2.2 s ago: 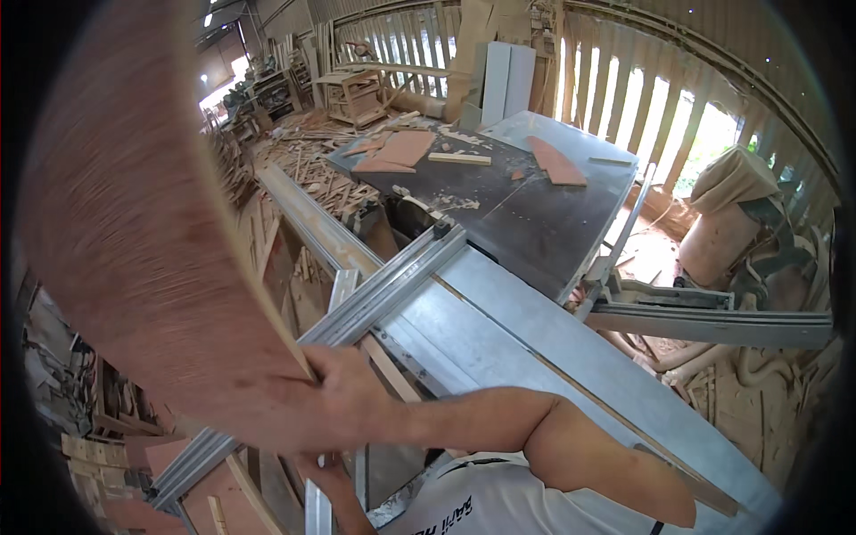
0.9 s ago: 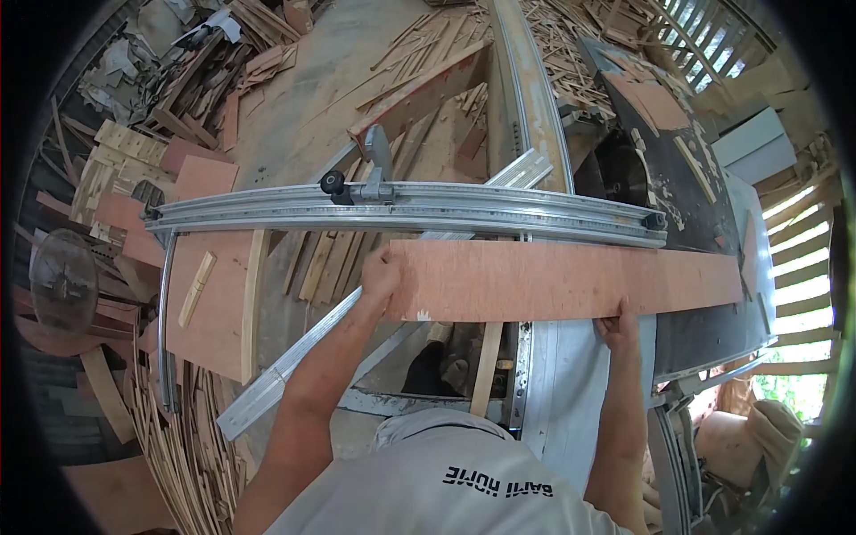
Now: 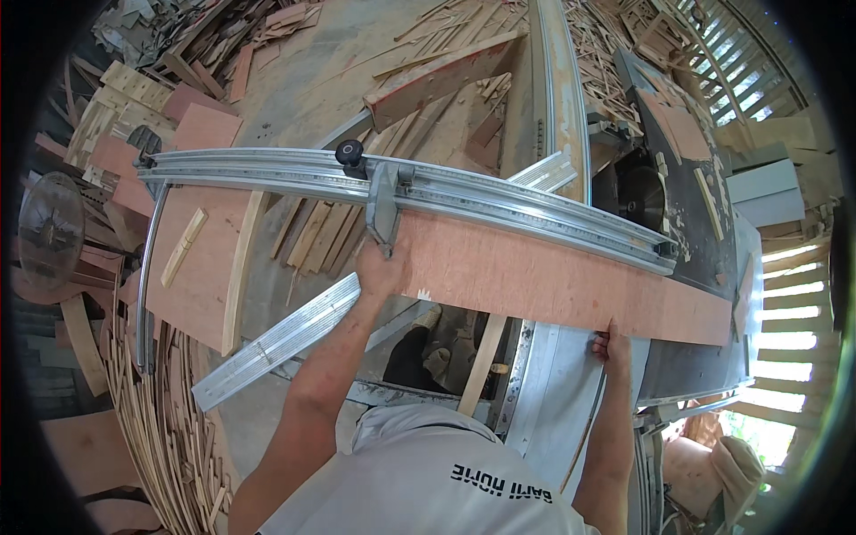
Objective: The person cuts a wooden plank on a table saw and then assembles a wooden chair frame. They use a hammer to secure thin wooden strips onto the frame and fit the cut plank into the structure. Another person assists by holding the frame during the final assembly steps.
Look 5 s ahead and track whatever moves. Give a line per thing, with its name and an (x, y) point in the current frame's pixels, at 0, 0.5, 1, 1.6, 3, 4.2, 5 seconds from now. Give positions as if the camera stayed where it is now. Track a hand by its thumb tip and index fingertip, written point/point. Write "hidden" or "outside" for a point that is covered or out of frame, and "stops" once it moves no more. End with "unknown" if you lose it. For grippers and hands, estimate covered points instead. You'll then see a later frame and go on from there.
long plywood plank: (524, 274) (518, 274) (527, 279) (564, 279) (561, 269) (542, 278) (655, 463)
sliding saw table with crosscut fence: (568, 388) (568, 388) (560, 396) (566, 396) (573, 414) (585, 426) outside
left hand: (403, 242)/(387, 237) (402, 241)/(394, 239) (384, 247)/(367, 242) (540, 254)/(539, 204) (533, 240)/(528, 196) (464, 311)/(495, 282) (651, 478)/(657, 459)
right hand: (615, 317)/(600, 332) (613, 317)/(598, 332) (605, 317)/(591, 331) (599, 311)/(586, 327) (600, 297)/(586, 310) (561, 371)/(558, 373) (557, 529)/(569, 529)

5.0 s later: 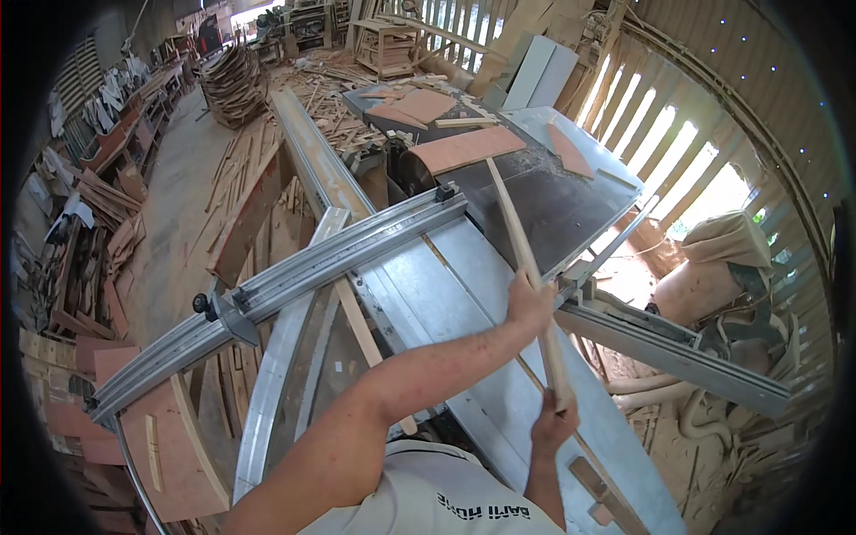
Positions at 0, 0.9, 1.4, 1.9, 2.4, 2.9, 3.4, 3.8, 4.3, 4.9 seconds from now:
long plywood plank: (531, 274) (565, 227) (606, 367) (570, 363) (525, 350) (492, 335) (486, 344) (472, 371) (484, 342) (477, 322)
metal rip fence with grey housing: (662, 354) (662, 354) (662, 354) (662, 354) (662, 354) (662, 354) (662, 354) (662, 354) (644, 326) (646, 278)
left hand: (541, 283)/(533, 272) (480, 317)/(483, 324) (554, 286)/(576, 319) (509, 303)/(525, 304) (458, 302)/(483, 302) (458, 325)/(474, 329) (462, 347)/(467, 354) (443, 349)/(431, 371) (500, 342)/(492, 337) (551, 287)/(551, 265)
right hand: (540, 393)/(554, 384) (607, 274)/(602, 278) (615, 461)/(630, 453) (626, 453)/(629, 442) (597, 430)/(598, 423) (592, 431)/(581, 421) (567, 445)/(569, 438) (564, 452)/(577, 447) (715, 394)/(709, 387) (762, 332)/(755, 328)

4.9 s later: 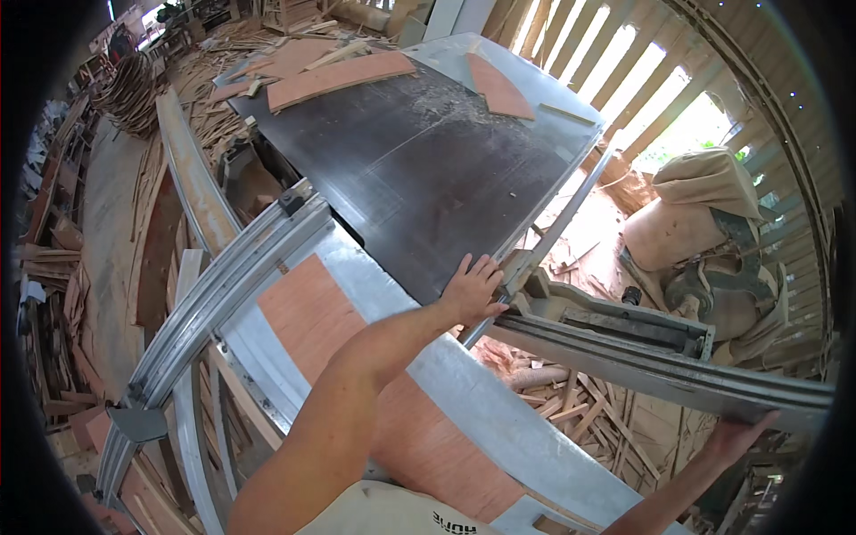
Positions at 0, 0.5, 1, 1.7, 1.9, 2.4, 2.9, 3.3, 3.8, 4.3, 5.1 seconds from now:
metal rip fence with grey housing: (642, 361) (642, 92) (462, 173) (456, 215) (451, 222) (471, 230) (486, 232) (487, 226) (498, 217) (502, 224) (502, 227)
left hand: (502, 304)/(502, 271) (619, 260)/(560, 178) (446, 144)/(392, 145) (458, 195)/(445, 179) (456, 201)/(450, 201) (446, 204)/(435, 208) (443, 197)/(435, 204) (463, 183)/(451, 193) (470, 183)/(453, 194) (462, 186)/(445, 198) (459, 184)/(442, 199)
right hand: (776, 415)/(769, 394) (710, 106)/(698, 81) (540, 371)/(559, 354) (577, 348)/(583, 338) (575, 323)/(579, 314) (550, 322)/(558, 318) (592, 355)/(594, 351) (599, 338)/(600, 340) (599, 333)/(596, 335) (592, 346)/(591, 346) (594, 344)/(593, 349)

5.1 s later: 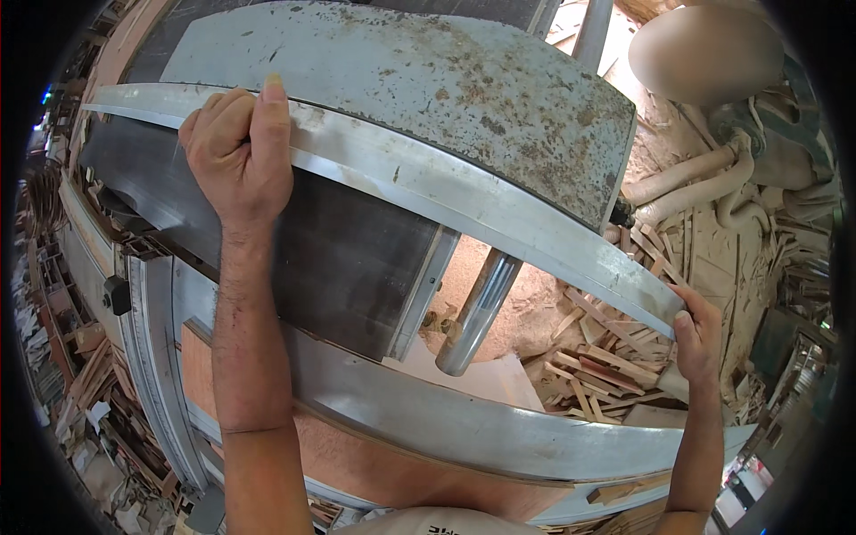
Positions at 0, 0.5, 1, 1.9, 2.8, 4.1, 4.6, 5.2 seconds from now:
left hand: (274, 81)/(260, 138) (279, 95)/(262, 141) (427, 256)/(426, 243) (415, 283)/(433, 244) (415, 283)/(433, 245) (418, 275)/(436, 241) (408, 238)/(387, 205) (353, 179)/(320, 161)

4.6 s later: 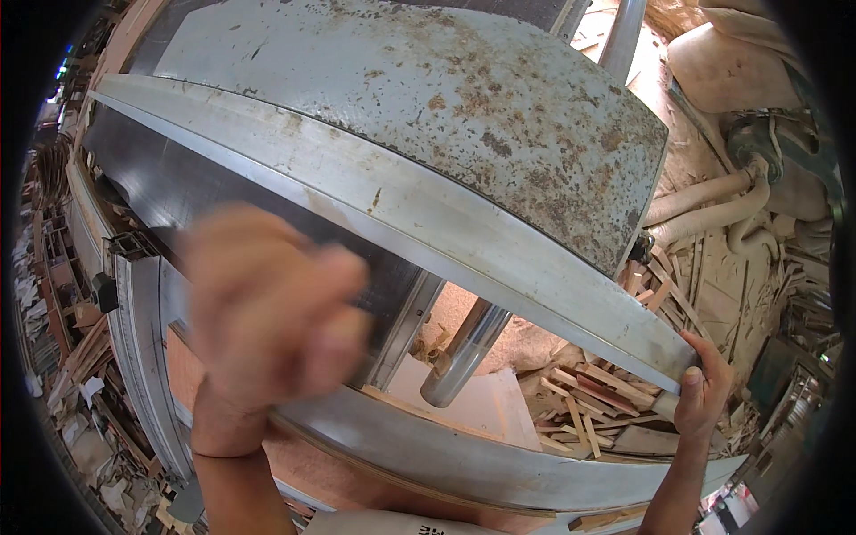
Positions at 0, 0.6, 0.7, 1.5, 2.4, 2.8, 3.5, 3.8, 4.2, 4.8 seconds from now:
long plywood plank: (334, 481) (334, 481) (334, 481) (334, 481) (334, 481) (334, 481) (334, 481) (334, 481) (334, 481) (361, 440)
metal rip fence with grey housing: (421, 160) (419, 162) (417, 162) (433, 160) (398, 130) (406, 137) (411, 158) (446, 192) (451, 116) (331, 177)
left hand: (385, 280)/(360, 243) (332, 202)/(295, 180) (329, 198)/(293, 179) (281, 177)/(279, 186) (324, 169)/(305, 183) (325, 160)/(296, 181) (286, 167)/(279, 186) (251, 157)/(254, 148) (293, 105)/(290, 81) (310, 490)/(315, 483)
right hand: (691, 371)/(689, 340) (690, 369)/(689, 341) (690, 371)/(691, 343) (606, 277)/(615, 236) (615, 248)/(607, 238) (612, 247)/(620, 221) (668, 375)/(684, 317) (631, 381)/(670, 335) (545, 518)/(561, 508) (509, 506)/(537, 493)

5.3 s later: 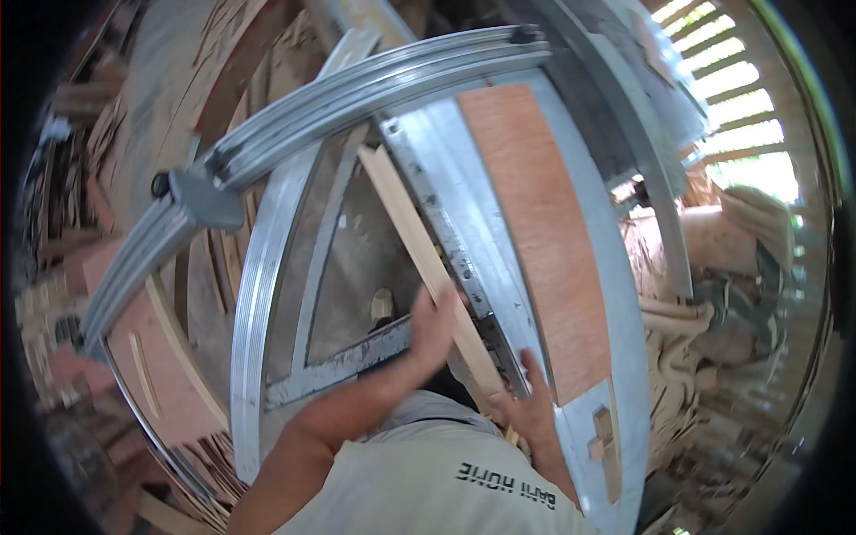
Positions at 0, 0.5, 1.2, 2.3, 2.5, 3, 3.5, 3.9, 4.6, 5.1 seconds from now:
long plywood plank: (551, 241) (548, 243) (615, 190) (619, 192) (619, 195) (619, 192) (625, 200) (623, 206) (629, 218) (631, 220)
notched wooden push stick: (431, 267) (624, 378) (677, 326) (665, 291) (665, 286) (666, 278) (661, 270) (674, 328) (664, 350) (664, 343)
sliding saw table with crosscut fence: (502, 267) (502, 267) (502, 267) (502, 267) (502, 267) (502, 267) (502, 267) (502, 267) (502, 267) (565, 305)
left hand: (450, 286)/(455, 287) (531, 263)/(517, 246) (603, 219)/(592, 184) (597, 214)/(588, 170) (597, 211)/(586, 168) (621, 312)/(620, 284) (621, 308)/(621, 280) (619, 306)/(621, 279) (619, 305)/(619, 279) (505, 319)/(473, 312)
right hand: (501, 395)/(530, 362) (560, 399)/(566, 398) (636, 324)/(640, 324) (615, 323)/(621, 323) (616, 321)/(621, 322) (624, 320)/(626, 318) (627, 323)/(630, 314) (662, 402)/(663, 387) (675, 405)/(674, 389) (677, 397)/(674, 382)

